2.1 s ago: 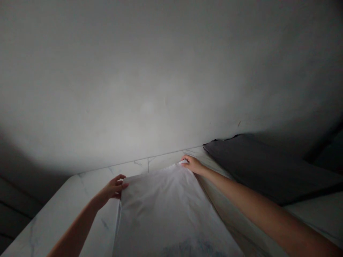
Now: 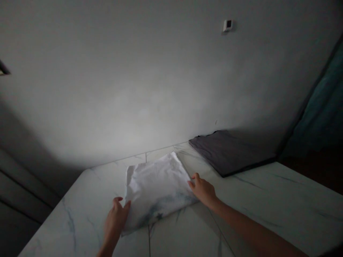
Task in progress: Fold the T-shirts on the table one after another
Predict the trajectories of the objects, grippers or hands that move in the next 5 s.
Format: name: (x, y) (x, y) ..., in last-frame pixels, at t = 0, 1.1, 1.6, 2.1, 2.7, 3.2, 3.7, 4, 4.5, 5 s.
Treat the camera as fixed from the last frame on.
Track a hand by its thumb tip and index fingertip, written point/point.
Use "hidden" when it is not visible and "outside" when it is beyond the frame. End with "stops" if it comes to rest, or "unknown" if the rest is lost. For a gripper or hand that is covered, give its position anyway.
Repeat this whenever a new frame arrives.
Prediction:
left hand: (127, 200)/(122, 200) (144, 191)/(135, 184) (139, 175)/(135, 169) (148, 172)/(148, 165) (160, 189)/(159, 179) (160, 214)/(155, 197) (143, 227)/(142, 208) (161, 198)/(162, 184) (147, 222)/(149, 204) (153, 178)/(155, 169)
right hand: (191, 182)/(193, 179) (170, 177)/(170, 167) (166, 166)/(162, 161) (159, 167)/(159, 160) (160, 181)/(163, 172) (169, 206)/(170, 188) (176, 201)/(181, 184) (160, 201)/(157, 187) (177, 196)/(178, 179) (158, 177)/(156, 168)

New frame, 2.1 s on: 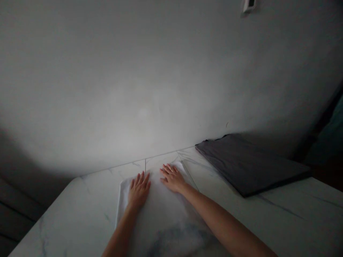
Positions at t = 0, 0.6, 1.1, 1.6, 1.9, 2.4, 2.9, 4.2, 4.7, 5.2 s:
white T-shirt with blue print: (160, 208) (158, 208) (159, 213) (159, 213) (160, 216) (158, 212) (160, 210) (158, 211) (158, 213) (159, 216)
left hand: (147, 183)/(148, 174) (162, 210)/(160, 195) (162, 249)/(155, 222) outside/(137, 237) (164, 225)/(164, 203) outside/(147, 233) (153, 193)/(156, 180) (134, 231)/(129, 211) outside/(118, 245) outside/(157, 255)
right hand: (161, 178)/(160, 169) (162, 198)/(166, 185) (174, 237)/(175, 209) (184, 231)/(189, 204) (162, 229)/(158, 207) (185, 223)/(185, 196) (159, 191)/(156, 179) (181, 202)/(187, 185) (192, 228)/(195, 204) outside/(172, 235)

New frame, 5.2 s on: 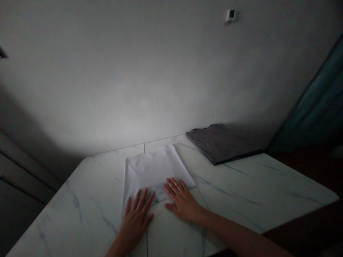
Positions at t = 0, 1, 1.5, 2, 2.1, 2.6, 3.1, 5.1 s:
white T-shirt with blue print: (155, 176) (155, 176) (154, 172) (157, 165) (156, 164) (160, 135) (219, 123) (221, 132)
left hand: (151, 213)/(153, 196) (129, 161)/(127, 159) (127, 159)/(126, 160) unknown
right hand: (165, 206)/(163, 186) (173, 151)/(174, 149) (170, 149)/(171, 146) (169, 149)/(171, 148) (169, 146)/(172, 147) (186, 112)/(189, 118) (267, 83)/(263, 94) (247, 130)/(248, 132)

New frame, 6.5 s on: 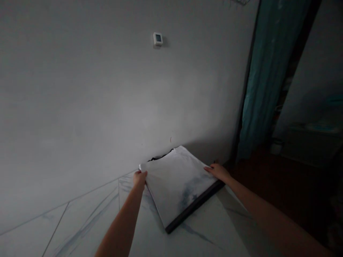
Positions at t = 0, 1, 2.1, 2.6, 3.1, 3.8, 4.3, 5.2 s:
white T-shirt with blue print: (180, 182) (177, 182) (176, 173) (177, 174) (177, 175) (177, 180) (178, 182) (176, 184)
left hand: (149, 170)/(146, 171) (182, 187)/(179, 176) (169, 199)/(179, 190) (172, 200)/(180, 192) (165, 206)/(178, 191) (174, 216)/(181, 199) (178, 186)/(171, 177) (164, 169)/(154, 164)
right hand: (204, 167)/(209, 173) (184, 166)/(186, 160) (210, 165)/(212, 163) (204, 182)/(193, 176) (217, 171)/(205, 163) (217, 178)/(206, 170) (176, 173)/(172, 167) (170, 159)/(173, 153)

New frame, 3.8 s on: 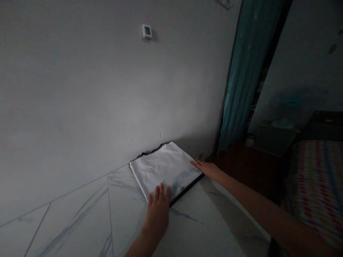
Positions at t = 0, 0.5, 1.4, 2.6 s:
left hand: (162, 204)/(169, 189) (166, 178)/(160, 170) (153, 163)/(143, 159) (173, 197)/(173, 182)
right hand: (201, 169)/(192, 162) (165, 166)/(161, 161) (160, 154)/(162, 148) (179, 168)/(180, 160)

